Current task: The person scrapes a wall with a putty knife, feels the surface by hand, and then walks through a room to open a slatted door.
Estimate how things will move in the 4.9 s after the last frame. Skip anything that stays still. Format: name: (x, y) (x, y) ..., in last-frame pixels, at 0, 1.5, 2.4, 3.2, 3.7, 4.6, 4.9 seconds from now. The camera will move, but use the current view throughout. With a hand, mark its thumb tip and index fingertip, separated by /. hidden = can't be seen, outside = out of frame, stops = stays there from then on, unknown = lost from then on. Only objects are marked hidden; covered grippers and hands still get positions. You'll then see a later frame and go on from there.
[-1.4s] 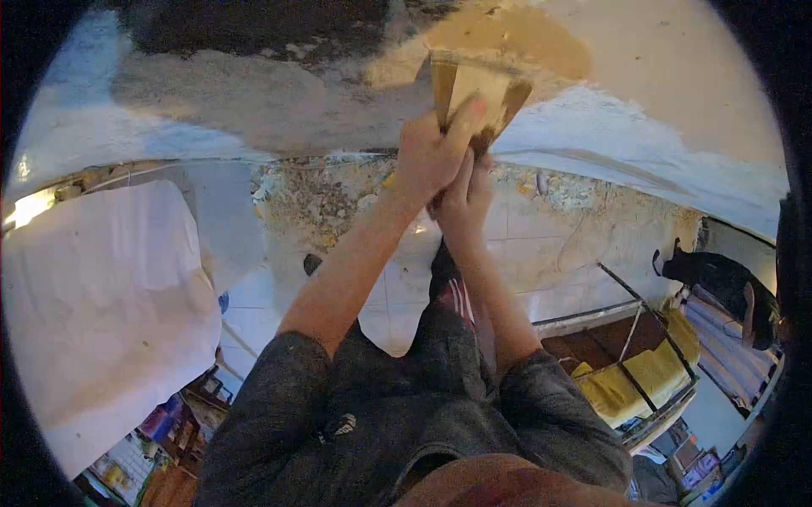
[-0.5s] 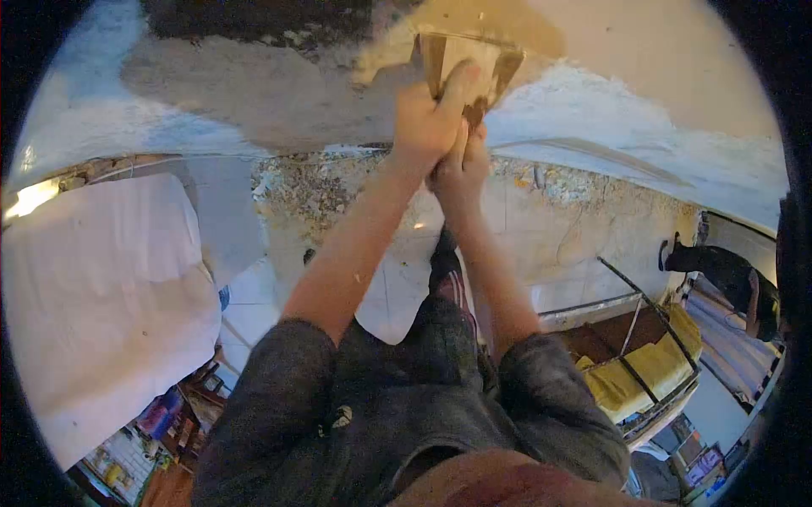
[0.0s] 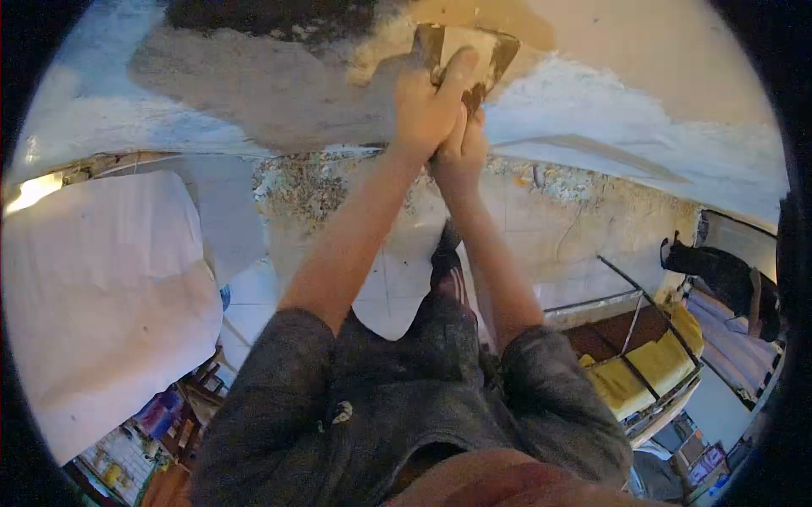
wide metal putty knife: (463, 82) (447, 73) (440, 88) (431, 101) (420, 95) (428, 71) (433, 84)
left hand: (476, 67)/(471, 92) (463, 52)/(451, 73) (447, 68)/(445, 80) (438, 66)/(442, 82) (427, 61)/(419, 71) (443, 40)/(437, 60) (450, 50)/(432, 69)
right hand: (449, 116)/(453, 102) (454, 104)/(424, 110) (429, 112)/(416, 109) (426, 124)/(408, 125) (408, 119)/(401, 111) (418, 107)/(400, 109) (423, 112)/(405, 109)

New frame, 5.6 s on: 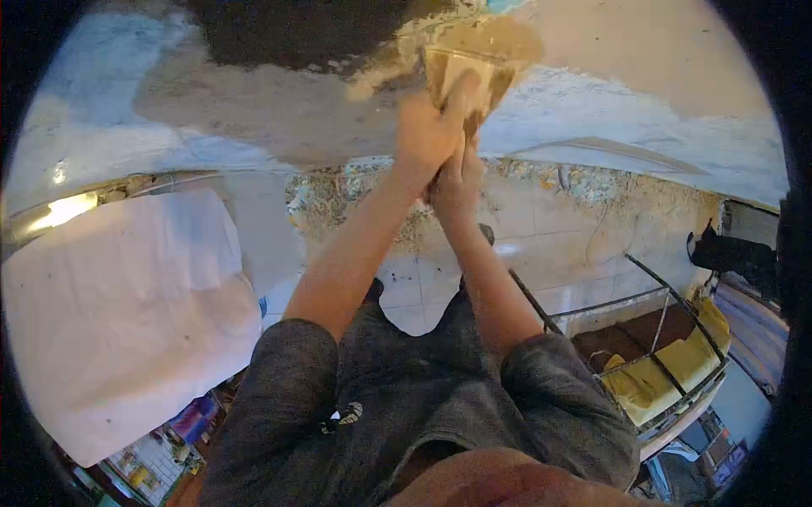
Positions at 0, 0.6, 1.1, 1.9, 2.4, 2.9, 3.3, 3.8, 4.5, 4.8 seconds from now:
wide metal putty knife: (464, 101) (476, 100) (480, 94) (480, 75) (476, 69) (477, 97) (476, 131) (562, 324) (546, 322) (543, 323)
left hand: (475, 80)/(463, 98) (491, 74)/(485, 81) (493, 80)/(475, 97) (492, 57)/(477, 89) (486, 54)/(483, 68) (482, 80)/(476, 95) (472, 136)/(455, 130) (464, 101)/(461, 33) (477, 84)/(491, 23) (457, 152)/(449, 89)
right hand: (449, 137)/(436, 129) (467, 132)/(454, 123) (474, 143)/(461, 130) (462, 117)/(446, 107) (449, 129)/(460, 109) (474, 122)/(456, 128) (468, 170)/(459, 169) (550, 320)/(545, 331) (537, 323)/(532, 336) (534, 320)/(531, 332)

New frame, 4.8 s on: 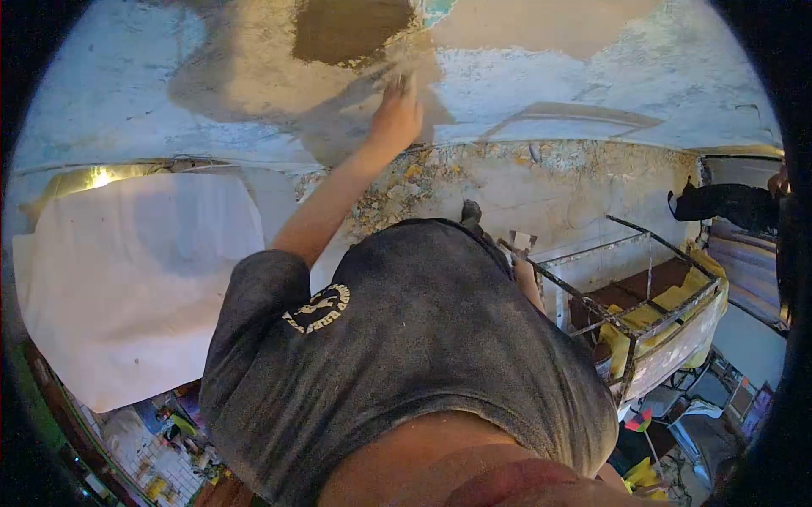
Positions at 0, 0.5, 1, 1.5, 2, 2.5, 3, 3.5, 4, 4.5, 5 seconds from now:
wide metal putty knife: (521, 251) (515, 194) (434, 106) (422, 95) (424, 95) (424, 90) (426, 79) (423, 67) (422, 73) (423, 92) (426, 93)
left hand: (419, 102)/(411, 72) (376, 176)/(378, 174) (440, 94)/(440, 99) (423, 91)/(421, 100) (424, 86)/(423, 92) (428, 88)/(422, 98) (428, 81)/(422, 86) (429, 65)/(424, 70) (424, 74)/(416, 81) (429, 86)/(420, 95) (432, 79)/(424, 92)
right hand: (513, 249)/(513, 261) (509, 198)/(511, 199) (432, 122)/(430, 119) (420, 107)/(415, 101) (419, 97)/(412, 91) (422, 101)/(416, 93) (414, 95)/(415, 86) (420, 82)/(414, 74) (423, 89)/(414, 82) (427, 98)/(424, 88) (420, 104)/(420, 97)

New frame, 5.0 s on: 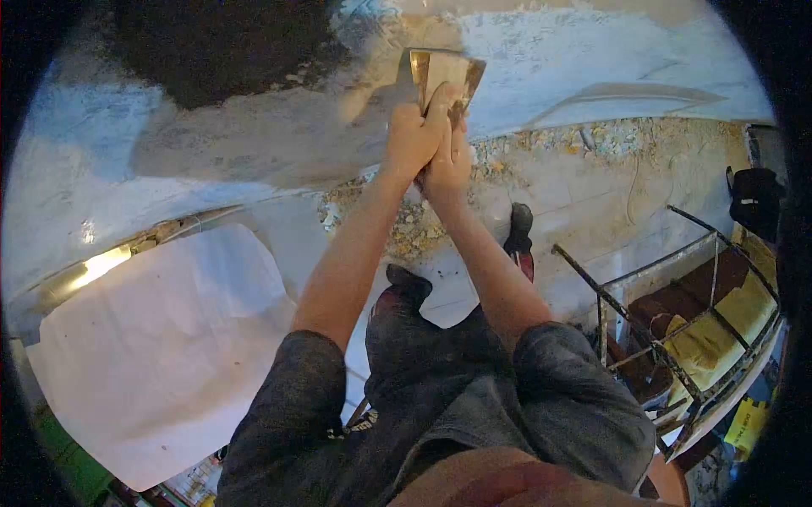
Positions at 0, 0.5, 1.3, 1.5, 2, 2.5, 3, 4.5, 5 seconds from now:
wide metal putty knife: (443, 99) (446, 97) (448, 100) (453, 88) (445, 79) (495, 201) (604, 264) (608, 300) (689, 169)
left hand: (449, 75)/(439, 97) (451, 89)/(441, 106) (457, 86)/(448, 101) (462, 77)/(448, 95) (455, 71)/(440, 84) (438, 154)/(439, 155) outside (535, 80)/(497, 32) (516, 179)/(499, 160)
right hand: (436, 119)/(435, 104) (450, 110)/(436, 100) (458, 111)/(446, 96) (456, 112)/(454, 91) (438, 110)/(442, 89) (490, 220)/(494, 206) (595, 282)/(598, 276) (599, 319)/(601, 319) (704, 187)/(703, 187)

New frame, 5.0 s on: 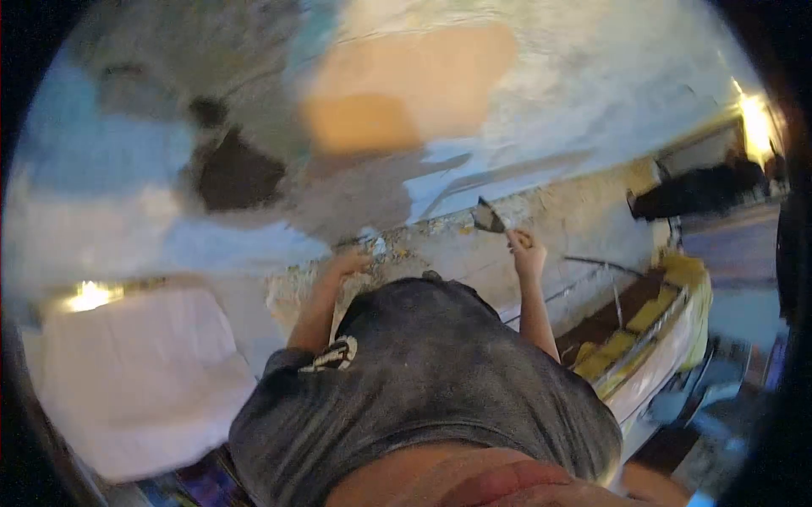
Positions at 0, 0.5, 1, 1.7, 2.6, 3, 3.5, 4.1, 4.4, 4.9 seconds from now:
wide metal putty knife: (497, 224) (493, 201) (500, 122) (362, 42) (355, 58) (378, 52) (361, 68) (323, 87) (330, 86) (345, 71)
left hand: (372, 259)/(364, 247) (390, 242)/(392, 251) (395, 298)/(389, 292) (344, 277)/(337, 272) (359, 269)/(351, 263) (366, 271)/(359, 264) (369, 274)/(363, 267) (366, 277)/(360, 273) (362, 278)/(357, 274) (366, 272)/(360, 269)
right hand: (513, 233)/(516, 232) (496, 151)/(489, 157) (560, 66)/(547, 103) outside outside/(442, 29) outside/(513, 45) (550, 8)/(483, 54) (442, 71)/(420, 87) (480, 120)/(445, 104) (546, 75)/(489, 93)

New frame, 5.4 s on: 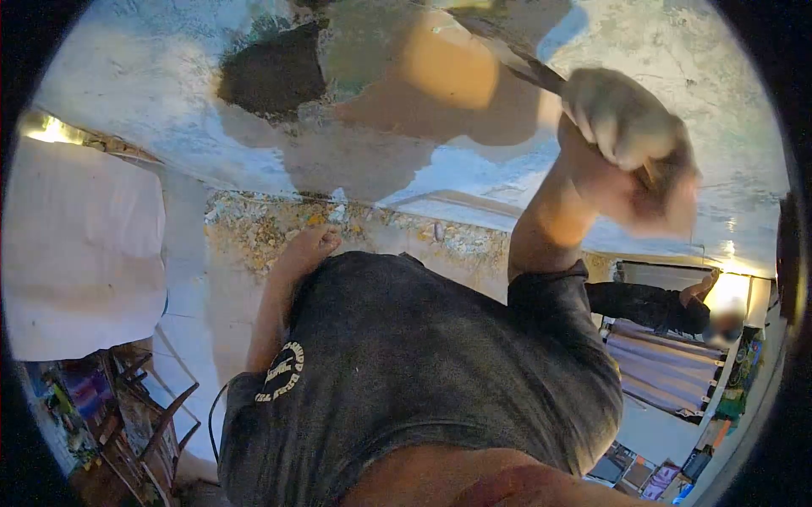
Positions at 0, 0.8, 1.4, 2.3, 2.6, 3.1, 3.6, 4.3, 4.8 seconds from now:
wide metal putty knife: (539, 74) (528, 65) (483, 42) (448, 50) (475, 61) (502, 65) (478, 70) (457, 71) (526, 77)
left hand: (339, 242)/(333, 233) (336, 234)/(330, 228) (337, 236)/(333, 227) (337, 233)/(332, 224) (334, 234)/(328, 230) (345, 233)/(339, 229) (345, 234)/(339, 226) (343, 237)/(336, 230) (349, 229)/(346, 224)
right hand: (691, 184)/(626, 161) (685, 198)/(619, 164) (528, 160)/(567, 151) (490, 108)/(491, 108) (580, 147)/(543, 136) (565, 149)/(575, 153) (504, 114)/(498, 113) (461, 107)/(491, 116) (595, 147)/(589, 151)

